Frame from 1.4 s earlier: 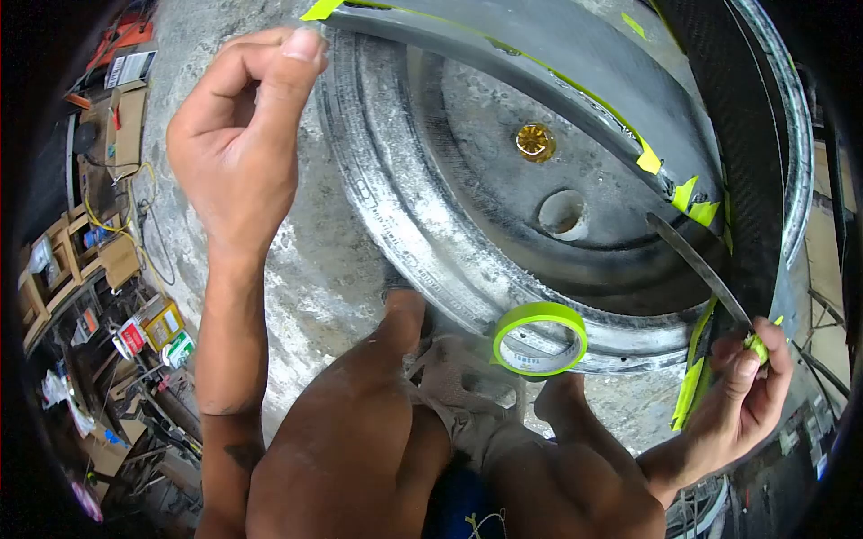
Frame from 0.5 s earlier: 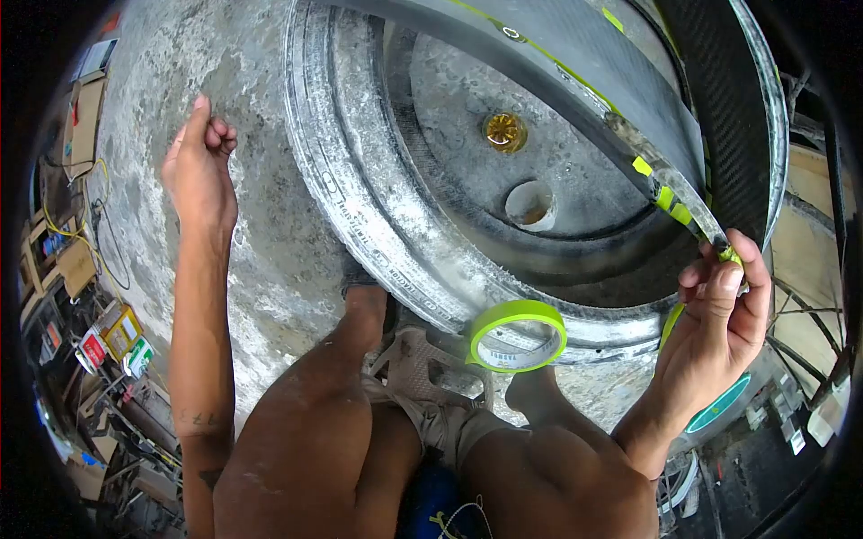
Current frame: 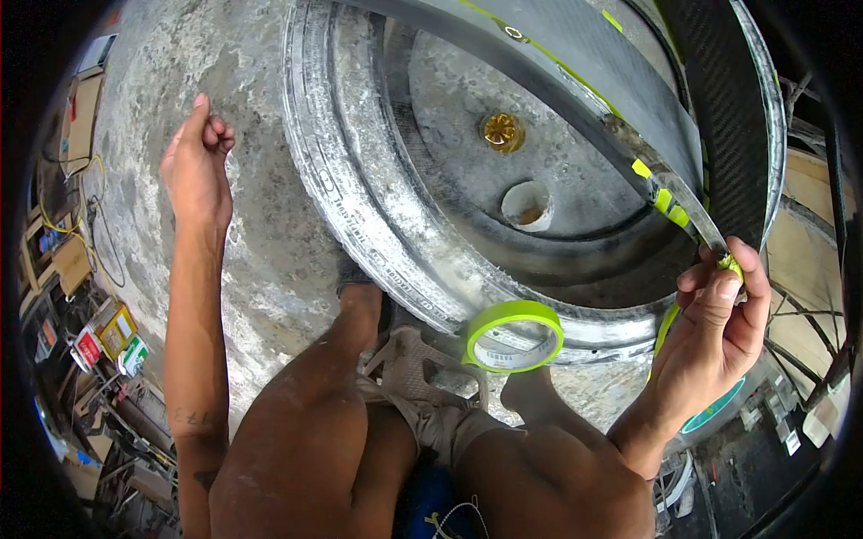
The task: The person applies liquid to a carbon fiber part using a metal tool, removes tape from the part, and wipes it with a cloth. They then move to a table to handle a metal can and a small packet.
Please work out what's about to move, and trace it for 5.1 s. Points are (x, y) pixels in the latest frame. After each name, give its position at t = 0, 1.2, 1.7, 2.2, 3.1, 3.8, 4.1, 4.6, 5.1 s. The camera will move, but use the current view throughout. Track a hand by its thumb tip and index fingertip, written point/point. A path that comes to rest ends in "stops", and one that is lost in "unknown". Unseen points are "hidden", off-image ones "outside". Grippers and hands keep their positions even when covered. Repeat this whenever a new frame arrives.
flat metal blade tool with green-taped handle: (680, 191) (692, 201) (663, 161) (660, 154) (707, 122) outside outside outside outside
left hand: (202, 96)/(205, 127) (205, 101)/(210, 125) (206, 104)/(207, 128) (201, 109)/(207, 125) (238, 100)/(255, 130) (382, 261)/(361, 259) stops
right hand: (731, 273)/(735, 237) (730, 287)/(740, 252) (720, 245)/(724, 205) (720, 236)/(722, 199) (784, 234)/(771, 174) outside outside outside outside

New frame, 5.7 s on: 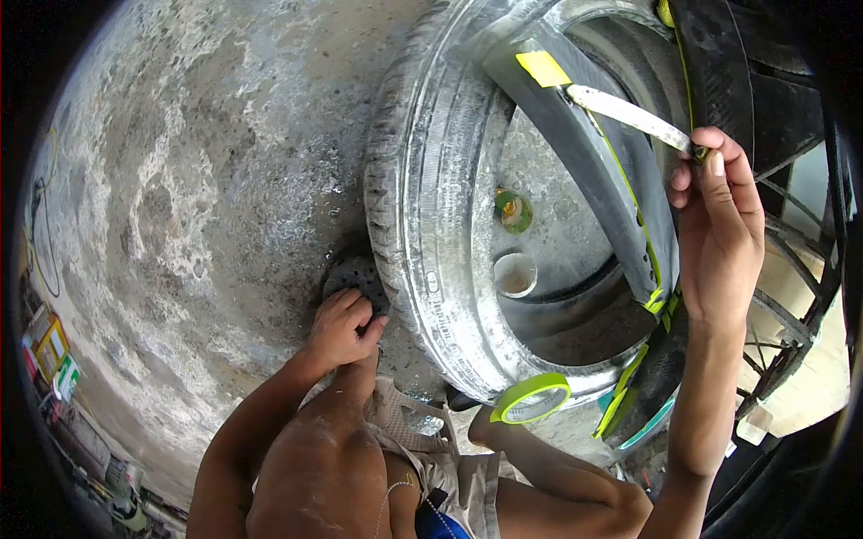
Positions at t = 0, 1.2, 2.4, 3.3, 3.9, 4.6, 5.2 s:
flat metal blade tool with green-taped handle: (636, 119) (640, 117) (640, 126) (731, 346) (641, 293) (535, 243) (561, 273)
left hand: (383, 317)/(362, 318) (382, 317)/(362, 318) (383, 317)/(361, 319) (378, 318)/(364, 315) (365, 311)/(370, 294) (367, 313)/(361, 314) (366, 313)/(358, 313)
right hand: (717, 154)/(693, 130) (720, 153)/(698, 129) (721, 152)/(696, 131) (765, 391)/(767, 363) (580, 328)/(581, 310) (552, 279)/(541, 252) (579, 315)/(571, 297)

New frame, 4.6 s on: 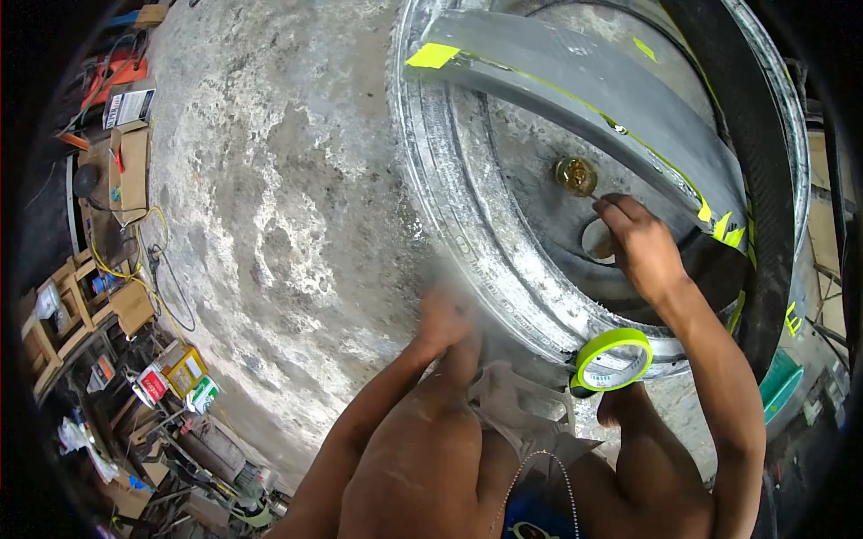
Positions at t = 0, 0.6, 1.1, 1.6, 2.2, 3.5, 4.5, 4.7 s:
flat metal blade tool with green-taped handle: (593, 198) (621, 221) (637, 233) (641, 239) (640, 237) (653, 244) (672, 236) (673, 206)
left hand: (469, 298)/(464, 300) (471, 300)/(464, 300) (468, 302)/(461, 302) (326, 201)/(333, 206) (542, 135)/(560, 75) (540, 126)/(555, 66) (463, 282)/(460, 273) (475, 298)/(466, 289)
right hand: (623, 232)/(601, 206) (653, 264)/(635, 243) (666, 269)/(655, 250) (673, 286)/(666, 265) (668, 285)/(663, 259) (677, 290)/(676, 266) (725, 293)/(727, 273) (748, 268)/(752, 240)

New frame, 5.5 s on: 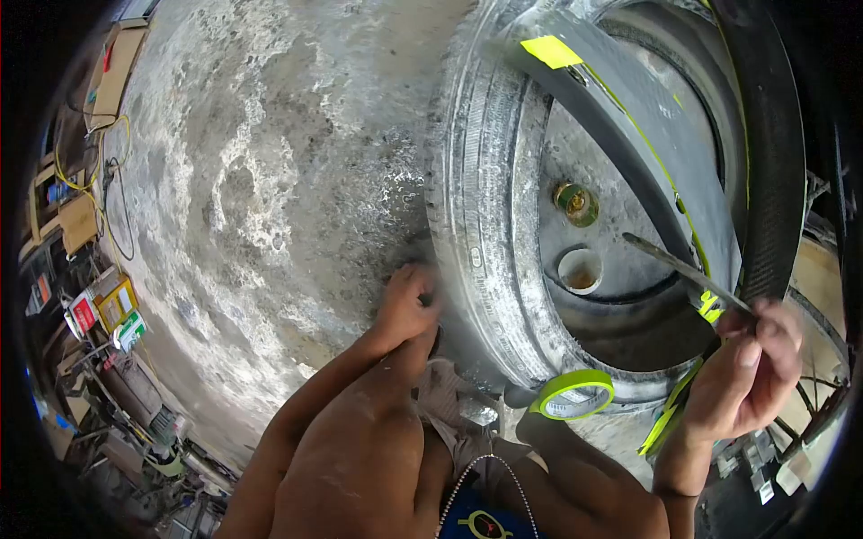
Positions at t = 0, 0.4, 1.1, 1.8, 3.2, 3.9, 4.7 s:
flat metal blade tool with green-taped handle: (693, 275) (656, 274) (672, 109) (688, 136) (729, 188) (735, 235) (651, 55)
right hand: (751, 346)/(761, 327) (709, 331)/(720, 318) (768, 168)/(758, 143) (773, 190)/(764, 164) (795, 257)/(792, 218) (786, 286)/(786, 255) (743, 71)/(721, 47)

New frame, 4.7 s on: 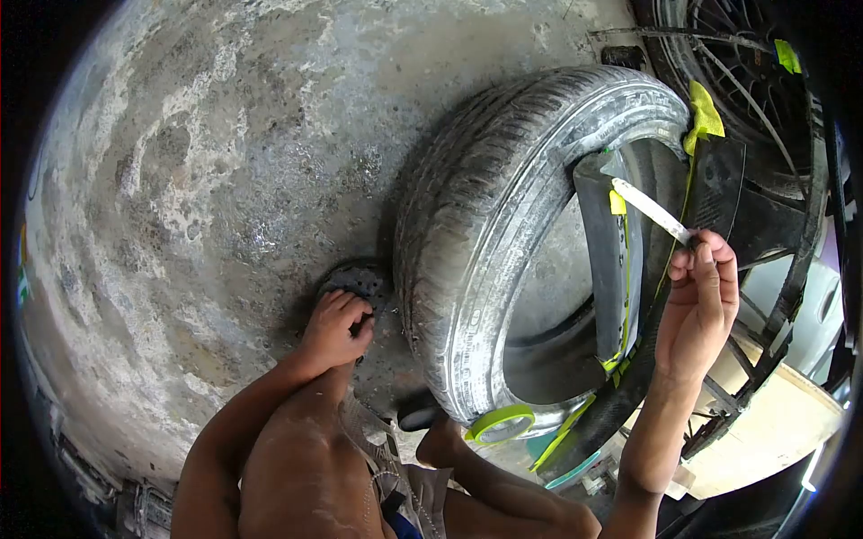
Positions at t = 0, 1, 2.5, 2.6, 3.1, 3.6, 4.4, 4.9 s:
flat metal blade tool with green-taped handle: (657, 213) (656, 214) hidden (508, 531) hidden hidden outside (560, 529)
left hand: (367, 320)/(366, 310) (367, 318)/(365, 311) (395, 439)/(387, 437) (424, 501)/(413, 496) outside (434, 521)/(453, 483) (535, 508)/(578, 485) (544, 492)/(581, 460)
right hand: (709, 251)/(703, 230) (714, 249)/(707, 233) outside outside outside (527, 533)/(540, 532) outside outside

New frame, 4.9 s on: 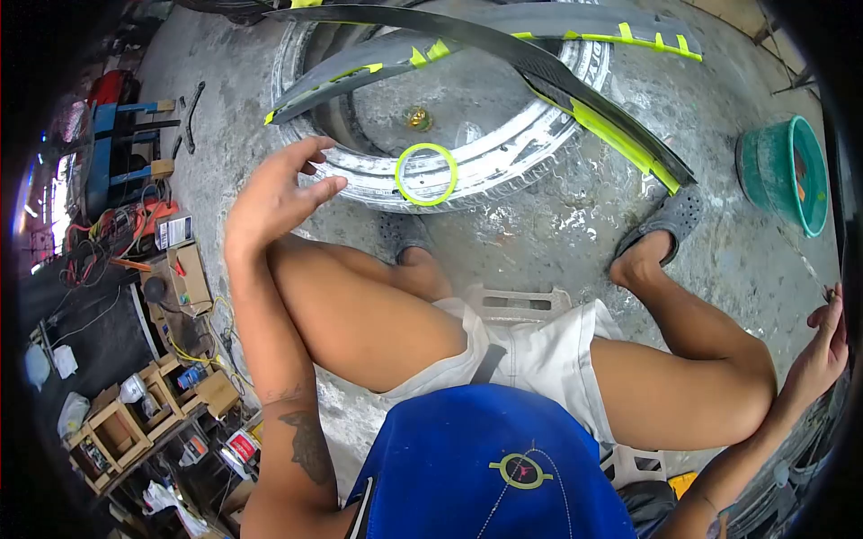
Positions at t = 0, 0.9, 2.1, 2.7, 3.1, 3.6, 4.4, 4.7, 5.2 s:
flat metal blade tool with green-taped handle: (717, 208) (421, 106) hidden hidden hidden (477, 152) (477, 152) (474, 145) (603, 75)
roll of lime green masking tape: (426, 174) (409, 189) (498, 98) (753, 106) (745, 124) (699, 71) (609, 7) outside outside
small piece of lime green tape: hidden hidden hidden (743, 99) (734, 105) (600, 16) (241, 337) (252, 338) (490, 182)
left hand: (340, 178)/(328, 140) (403, 224)/(407, 214) (479, 98)/(473, 62) (737, 93)/(735, 87) (731, 108)/(731, 101) (606, 28)/(598, 17) (233, 335)/(231, 339) (246, 342)/(239, 345) (474, 212)/(457, 184)
right hand: (830, 300)/(832, 282) (431, 115)/(433, 102) (540, 135)/(503, 85) (752, 116)/(747, 100) (741, 113)/(741, 113) (704, 90)/(698, 54) (472, 4)/outside (481, 169)/(489, 148) (653, 129)/(631, 92)

